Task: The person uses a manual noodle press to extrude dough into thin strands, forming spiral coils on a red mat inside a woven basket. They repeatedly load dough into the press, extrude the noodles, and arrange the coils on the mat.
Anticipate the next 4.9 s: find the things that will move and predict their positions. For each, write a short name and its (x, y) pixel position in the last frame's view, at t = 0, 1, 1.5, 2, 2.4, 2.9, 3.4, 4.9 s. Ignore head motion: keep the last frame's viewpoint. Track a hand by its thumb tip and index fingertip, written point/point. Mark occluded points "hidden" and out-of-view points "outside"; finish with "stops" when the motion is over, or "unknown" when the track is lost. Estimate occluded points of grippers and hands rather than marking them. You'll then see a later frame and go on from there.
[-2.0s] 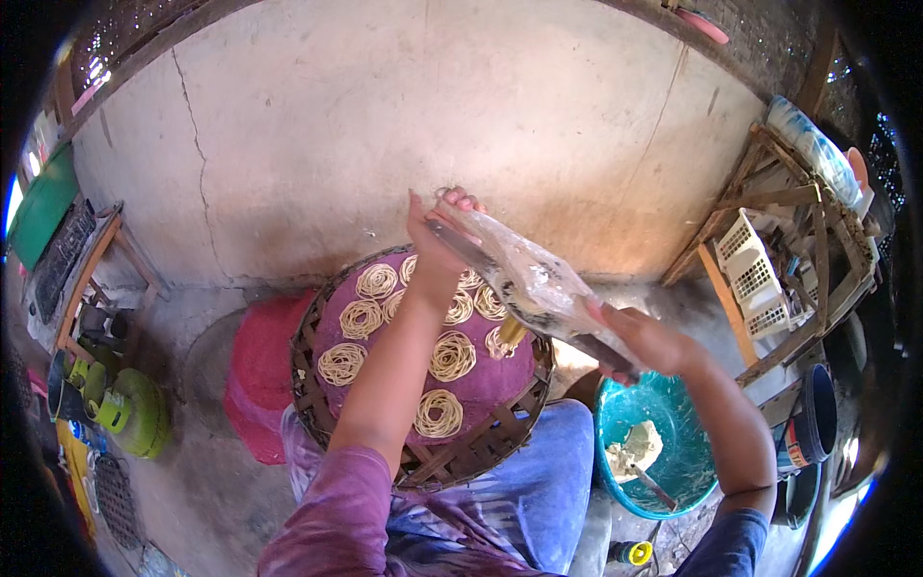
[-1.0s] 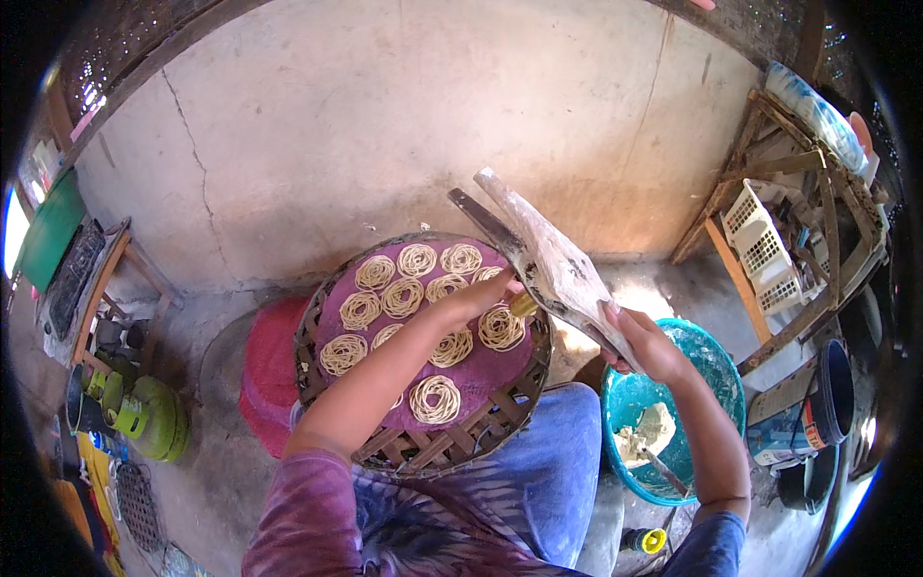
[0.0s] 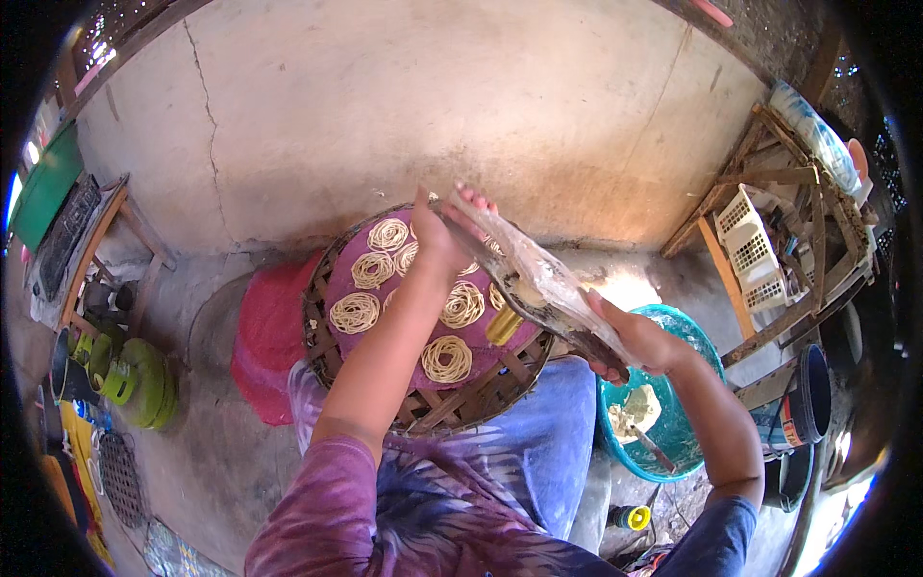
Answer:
wooden press plunger: (542, 276) (545, 280) (553, 279) (610, 281) (658, 354) (667, 342) (656, 338) (648, 352)
metal press base with brass cylinder: (516, 306) (524, 306) (524, 304) (577, 295) (630, 346) (645, 332) (634, 329) (625, 340)
round red mat: (274, 317) (274, 317) (274, 317) (274, 317) (274, 317) (274, 317) (271, 311) (440, 277)
left hand: (415, 184)/(457, 188) (430, 187)/(466, 190) (506, 265)/(512, 294) (498, 306)/(489, 311) (294, 321)/(256, 296) (287, 394)/(280, 394) (260, 335)/(259, 319) (360, 231)/(362, 203)
right hand: (593, 292)/(580, 346) (592, 301)/(583, 337) (601, 315)/(579, 338) (633, 339)/(608, 364) (638, 398)/(602, 384) (653, 387)/(629, 370) (643, 377)/(615, 369) (634, 387)/(598, 380)

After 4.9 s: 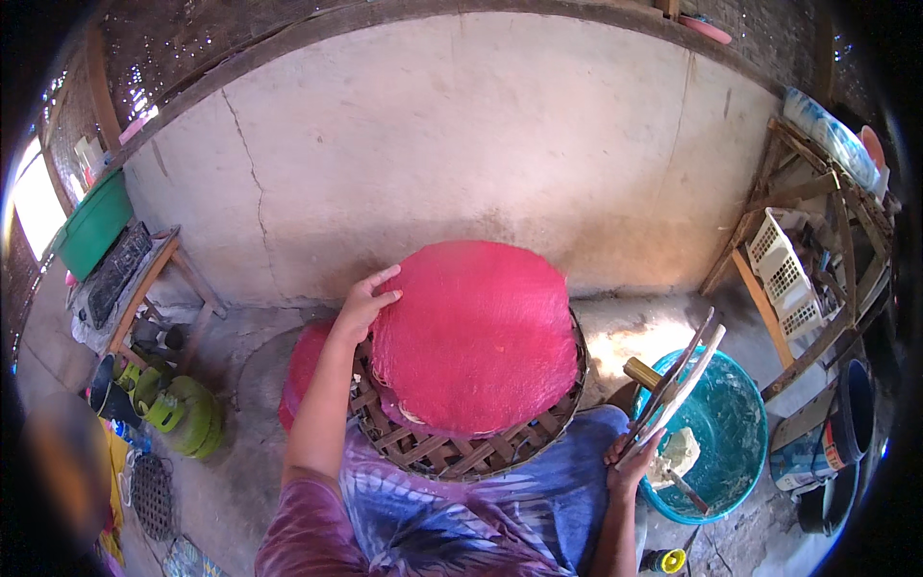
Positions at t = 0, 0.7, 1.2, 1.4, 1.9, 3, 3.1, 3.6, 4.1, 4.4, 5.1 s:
wooden press plunger: (681, 395) (671, 395) (665, 395) (665, 394) (669, 389) (674, 392) (674, 392) (676, 396) (673, 397) (673, 391) (515, 392)
metal press base with brass cylinder: (658, 385) (652, 382) (647, 380) (646, 379) (647, 380) (651, 380) (651, 380) (655, 383) (654, 383) (653, 381) (484, 424)
round red mat: (473, 336) (477, 352) (477, 352) (477, 352) (477, 352) (477, 352) (477, 352) (477, 352) (475, 346) (470, 347) (435, 383)
left hand: (401, 293)/(402, 267) (314, 422)/(282, 385) (461, 569)/(522, 576) (461, 572)/outside outside (327, 407)/(307, 396) (388, 421)/(374, 410) (460, 436)/(454, 426) (438, 428)/(438, 420) (438, 435)/(435, 430) (359, 245)/(439, 249)
right hand: (667, 432)/(632, 426) (659, 429)/(625, 426) (658, 424)/(623, 421) (656, 425)/(622, 422) (658, 426)/(624, 422) (661, 428)/(626, 423) (661, 429)/(627, 423) (664, 431)/(630, 424) (663, 430)/(629, 423) (664, 429)/(629, 423) (583, 422)/(549, 460)

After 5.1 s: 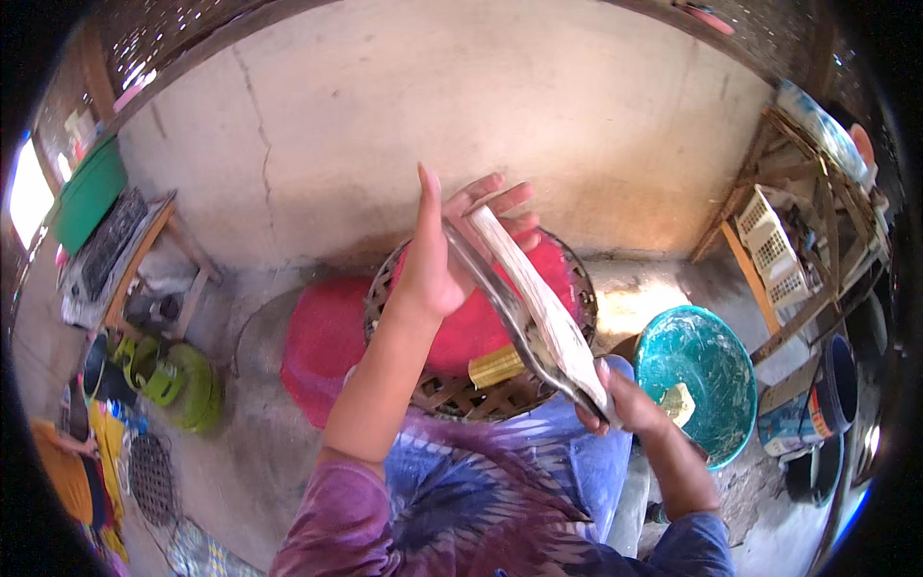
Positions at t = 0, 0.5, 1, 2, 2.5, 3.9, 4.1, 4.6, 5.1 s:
wooden press plunger: (551, 320) (442, 274) (422, 275) (468, 288) (480, 276) (455, 457) (504, 486) (689, 400) (534, 307)
metal press base with brass cylinder: (522, 352) (439, 308) (418, 308) (456, 317) (460, 300) (484, 481) (536, 492) (449, 397) (342, 272)
left hand: (412, 176)/(483, 185) (324, 232)/(343, 242) (318, 227)/(328, 240) (429, 286)/(450, 295) (434, 299)/(441, 294) (497, 475)/(509, 449) (544, 468)/(548, 449) (472, 417)/(473, 395) (351, 272)/(390, 248)
right hand: (606, 355)/(572, 395) (474, 268)/(504, 317) (469, 266)/(508, 316) (517, 292)/(526, 322) (525, 286)/(523, 308) (516, 419)/(516, 414) (537, 457)/(505, 410) (725, 306)/(725, 293) (634, 348)/(609, 345)

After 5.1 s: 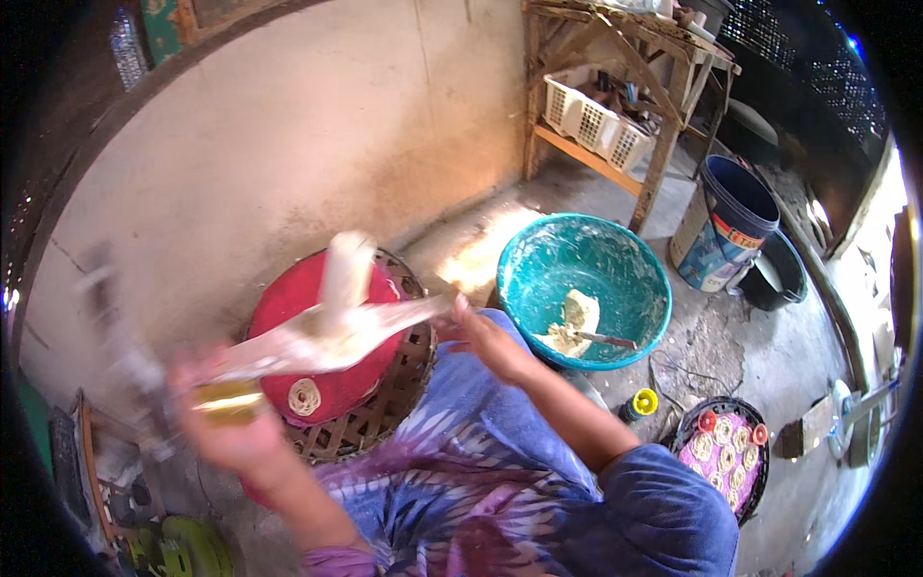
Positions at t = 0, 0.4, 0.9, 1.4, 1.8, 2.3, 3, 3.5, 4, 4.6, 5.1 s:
wooden press plunger: (332, 335) (223, 367) (221, 370) (217, 374) (237, 378) (229, 437) (213, 440) (270, 468) (467, 329) (352, 386) (315, 297)
metal press base with brass cylinder: (170, 401) (168, 345) (210, 389) (296, 359) (355, 327) (281, 323) (254, 320) (127, 465) (327, 398) (385, 422) (319, 351)
metal dough spatula: (600, 339) (585, 328) (579, 331) (559, 303) (371, 327) (238, 264) (328, 372) (605, 340) stops
left hand: (177, 397)/(188, 364) (186, 354)/(154, 325) (227, 377)/(192, 343) (306, 358)/(282, 331) (350, 331)/(324, 314) (285, 329)/(264, 312) (265, 327)/(237, 312) (141, 443)/(145, 441) (348, 403)/(328, 380) (418, 431)/(399, 382) (184, 316)/(207, 284)
right hand: (470, 304)/(454, 312) (604, 331)/(607, 331) (590, 329)/(598, 329) (598, 304)/(595, 301) (459, 306)/(412, 290) (393, 311)/(333, 255) (428, 388)/(400, 371) (529, 354)/(521, 345) (484, 323)/(440, 342) (391, 419)/(373, 352) (350, 284)/(381, 336)

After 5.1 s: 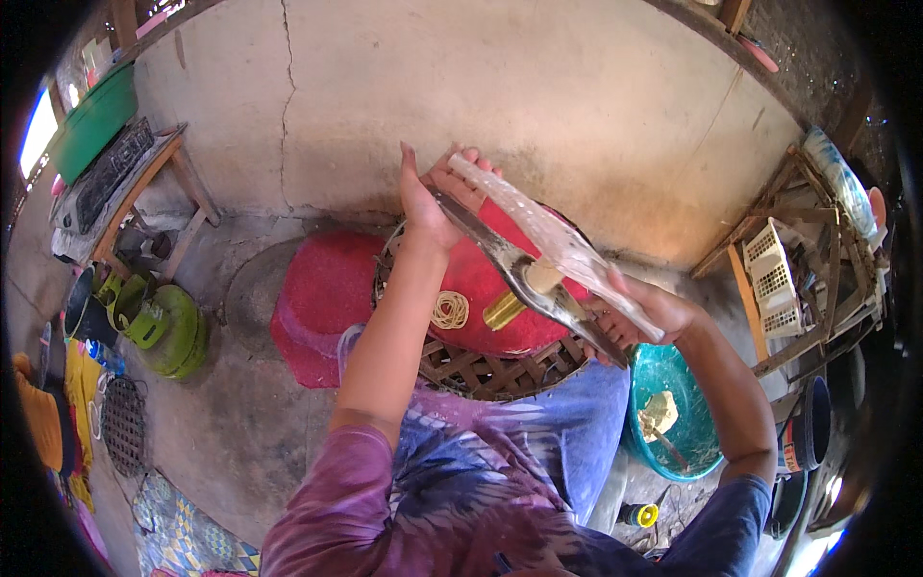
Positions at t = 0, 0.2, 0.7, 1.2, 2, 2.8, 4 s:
wooden press plunger: (562, 248) (536, 251) (530, 241) (548, 258) (578, 252) (585, 257) (608, 269)
metal press base with brass cylinder: (525, 291) (520, 293) (519, 283) (532, 294) (552, 280) (566, 289) (583, 290)
left hand: (402, 150)/(457, 146) (409, 182)/(441, 180) (401, 170)/(423, 171) (429, 175)/(468, 174) (506, 276)/(509, 274) (475, 173)/(508, 179) (567, 254)/(564, 264)
right hand: (610, 268)/(572, 319) (578, 265)/(565, 310) (573, 259)/(574, 304) (592, 283)/(592, 326) (615, 296)/(600, 317) (622, 271)/(612, 322) (647, 297)/(628, 332)

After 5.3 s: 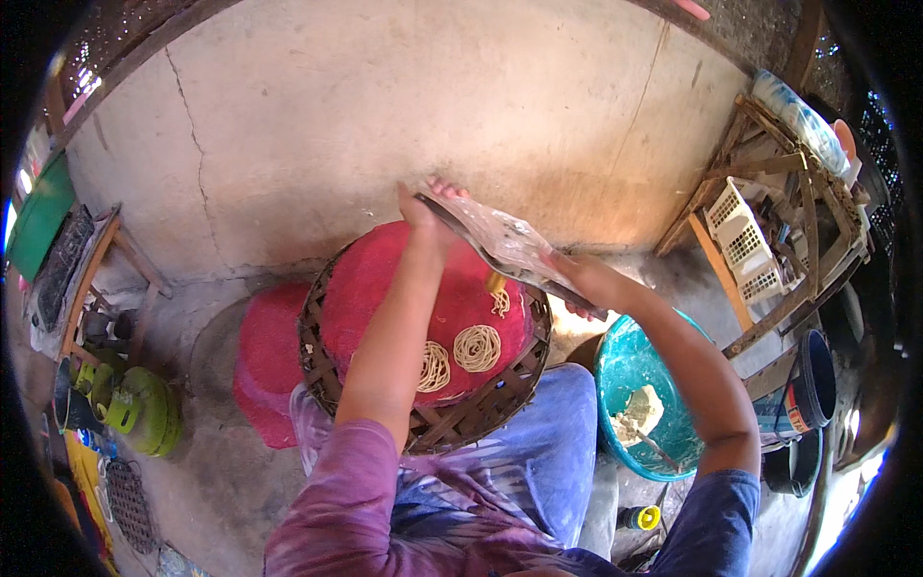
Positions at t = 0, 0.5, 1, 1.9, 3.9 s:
wooden press plunger: (508, 238) (505, 243) (540, 257) (633, 323) (431, 327)
metal press base with brass cylinder: (499, 273) (491, 275) (521, 285) (601, 322) (423, 363)
left hand: (399, 184)/(430, 184) (392, 174)/(420, 180) (488, 221)/(493, 224) (492, 308)/(490, 265) (301, 247)/(326, 267)
right hand: (545, 249)/(560, 301) (545, 255)/(555, 305) (580, 275)/(576, 310) (634, 368)/(585, 371) (470, 322)/(495, 381)

